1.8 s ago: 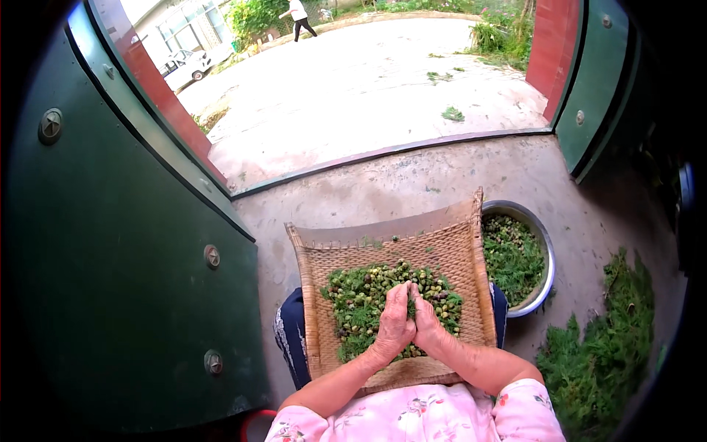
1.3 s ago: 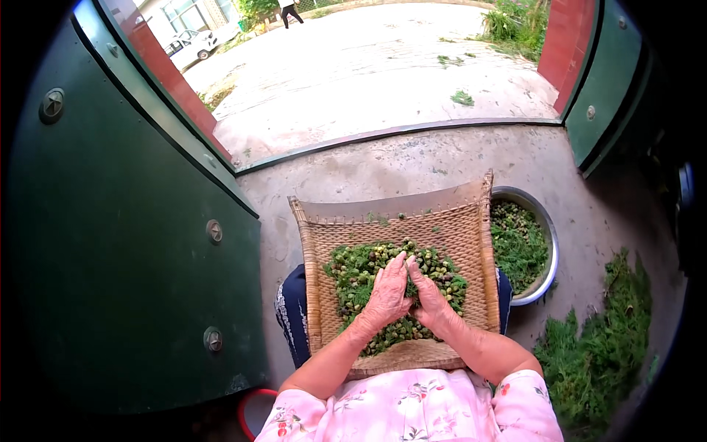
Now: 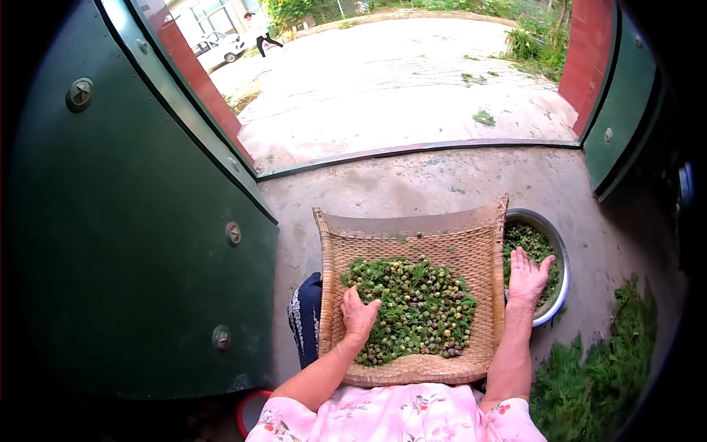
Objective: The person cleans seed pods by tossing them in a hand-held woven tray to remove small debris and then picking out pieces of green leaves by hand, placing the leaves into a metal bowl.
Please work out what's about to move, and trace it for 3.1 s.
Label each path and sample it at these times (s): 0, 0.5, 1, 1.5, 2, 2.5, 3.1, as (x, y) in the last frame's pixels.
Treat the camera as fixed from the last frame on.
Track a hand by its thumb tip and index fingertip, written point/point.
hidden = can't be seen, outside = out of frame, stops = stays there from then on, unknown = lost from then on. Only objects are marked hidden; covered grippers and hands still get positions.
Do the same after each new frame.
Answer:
left hand: (379, 302)/(354, 286) (414, 308)/(398, 281) (347, 261)/(343, 239) (340, 263)/(328, 238) stops
right hand: (555, 255)/(528, 255) (476, 245)/(472, 239) (466, 262)/(463, 258) (421, 310)/(422, 286) (406, 295)/(405, 281) (398, 347)/(395, 336) (425, 303)/(421, 296)

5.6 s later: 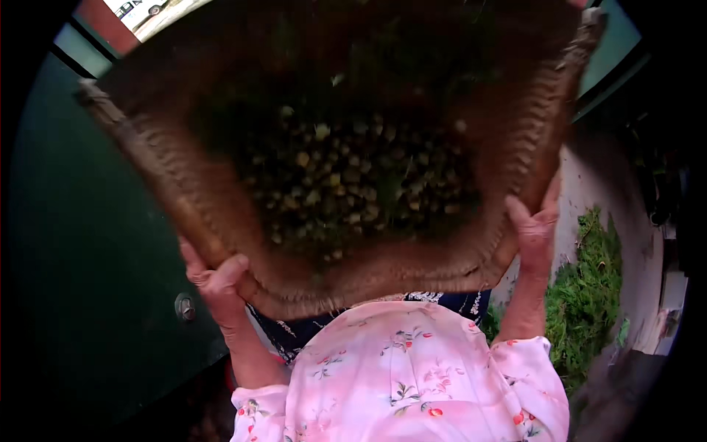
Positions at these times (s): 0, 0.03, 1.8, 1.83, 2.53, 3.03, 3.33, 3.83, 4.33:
woven winnowing tray: (353, 149) (360, 162) (365, 216) (364, 217) (370, 224) stops
pile of green seed pods: (353, 179) (360, 187) (366, 225) (365, 224) (374, 239) stops
bunch of green leaves: (346, 139) (346, 139) (346, 139) (346, 139) (346, 139) (346, 139) (324, 189) (296, 200) (475, 154)
left hand: (245, 258)/(198, 207) (255, 260)/(215, 207) (282, 269)/(255, 224) (280, 272)/(251, 227) (288, 245)/(275, 203) stops
right hand: (504, 197)/(538, 147) (494, 205)/(521, 154) (467, 232)/(485, 187) (467, 233)/(487, 189) (461, 213)/(466, 176) (416, 173)/(414, 159) (331, 185)/(345, 166) (317, 204)/(306, 195) (472, 145)/(469, 135)

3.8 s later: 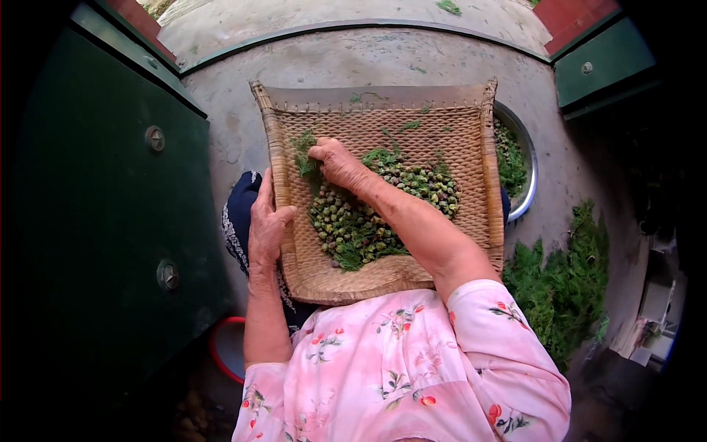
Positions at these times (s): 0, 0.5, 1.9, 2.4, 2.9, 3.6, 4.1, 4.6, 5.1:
pile of green seed pods: (378, 208) (378, 208) (378, 208) (378, 208) (378, 208) (363, 207) stops
bunch of green leaves: (309, 158) (504, 129) hidden hidden hidden hidden hidden hidden hidden
small tuft of green leaves: hidden (313, 149) (311, 164) (365, 151) hidden hidden hidden hidden hidden
handful of green leaf sprigs: hidden hidden hidden hidden hidden hidden hidden (431, 169) (401, 186)
left hand: (293, 207)/(276, 167) (292, 206)/(277, 165) (294, 205)/(279, 164) (291, 206)/(268, 164) (281, 184)/(262, 165) (275, 140)/(269, 132) stops
right hand: (322, 165)/(310, 155) (494, 119)/(493, 110) (323, 182)/(312, 167) (362, 154)/(360, 146) (492, 149)/(500, 126) (318, 231)/(325, 180) (442, 191)/(428, 170) (437, 167)/(432, 166) (409, 182)/(406, 178)

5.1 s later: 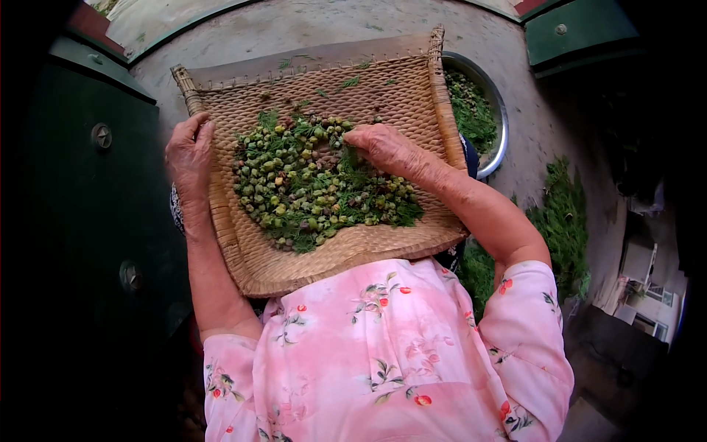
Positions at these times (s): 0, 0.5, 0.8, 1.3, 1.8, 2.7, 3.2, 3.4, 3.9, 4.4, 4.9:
handful of green leaf sprigs: (351, 152) (328, 127) (305, 130) (282, 132) (273, 115) (432, 67) hidden hidden hidden hidden hidden
pinch of green leaf sprigs: hidden hidden hidden hidden hidden hidden hidden hidden hidden (363, 87) (354, 103)
right hand: (359, 147)/(355, 143) (331, 127)/(334, 122) (311, 130)/(309, 129) (288, 136)/(283, 132) (279, 111)/(266, 107) (431, 71)/(431, 60) (342, 119)/(333, 95) (271, 182)/(247, 162) (358, 118)/(354, 108) (365, 82)/(360, 82) (356, 101)/(354, 98)

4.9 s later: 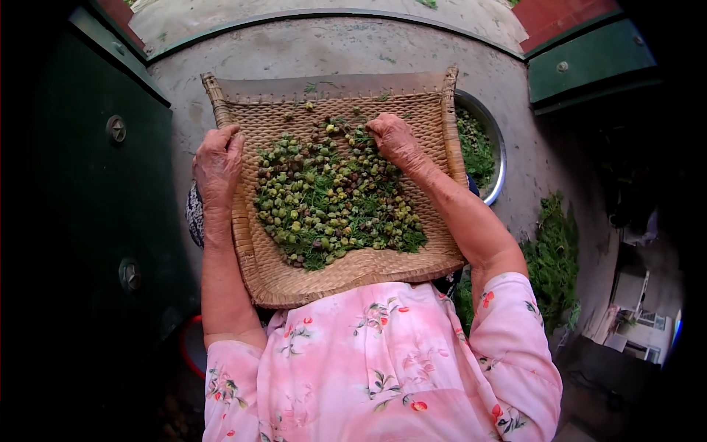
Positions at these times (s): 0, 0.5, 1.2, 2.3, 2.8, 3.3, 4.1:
pinch of green leaf sprigs: (370, 134) (350, 141) (330, 167) (364, 179) (353, 168) (331, 184) hidden
right hand: (372, 132)/(371, 129) (351, 142)/(353, 137) (335, 170)/(335, 160) (362, 189)/(369, 176) (359, 170)/(356, 162) (331, 195)/(329, 177) (388, 212)/(371, 193)

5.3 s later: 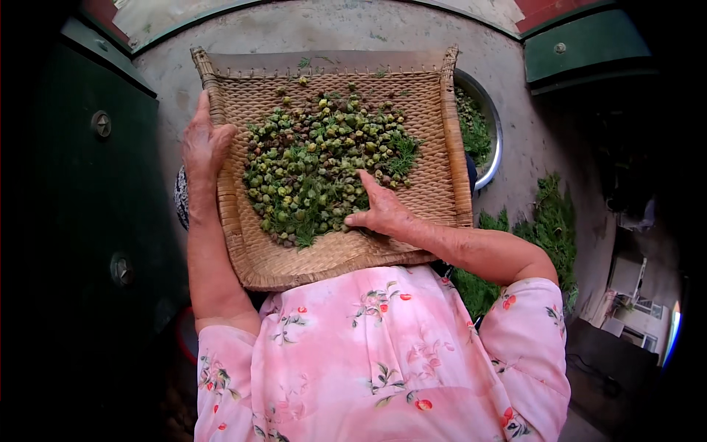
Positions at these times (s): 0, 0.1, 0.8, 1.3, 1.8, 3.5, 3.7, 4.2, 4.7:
pile of green seed pods: (323, 168) (322, 164) (320, 153) (324, 161) stops
handful of green leaf sprigs: hidden hidden hidden hidden hidden (359, 163) (351, 163) (353, 201) (370, 180)
left hand: (227, 125)/(205, 91) (229, 124)/(206, 91) (228, 122)/(206, 94) (206, 109)/(197, 102) (215, 118)/(207, 104) (213, 109)/(211, 98) stops
right hand: (348, 220)/(362, 171) (320, 215)/(339, 165) (296, 232)/(287, 229) (358, 195)/(348, 184) (394, 180)/(388, 159) (367, 170)/(369, 157) (356, 169)/(359, 156) (366, 202)/(360, 190) (367, 181)/(370, 173)

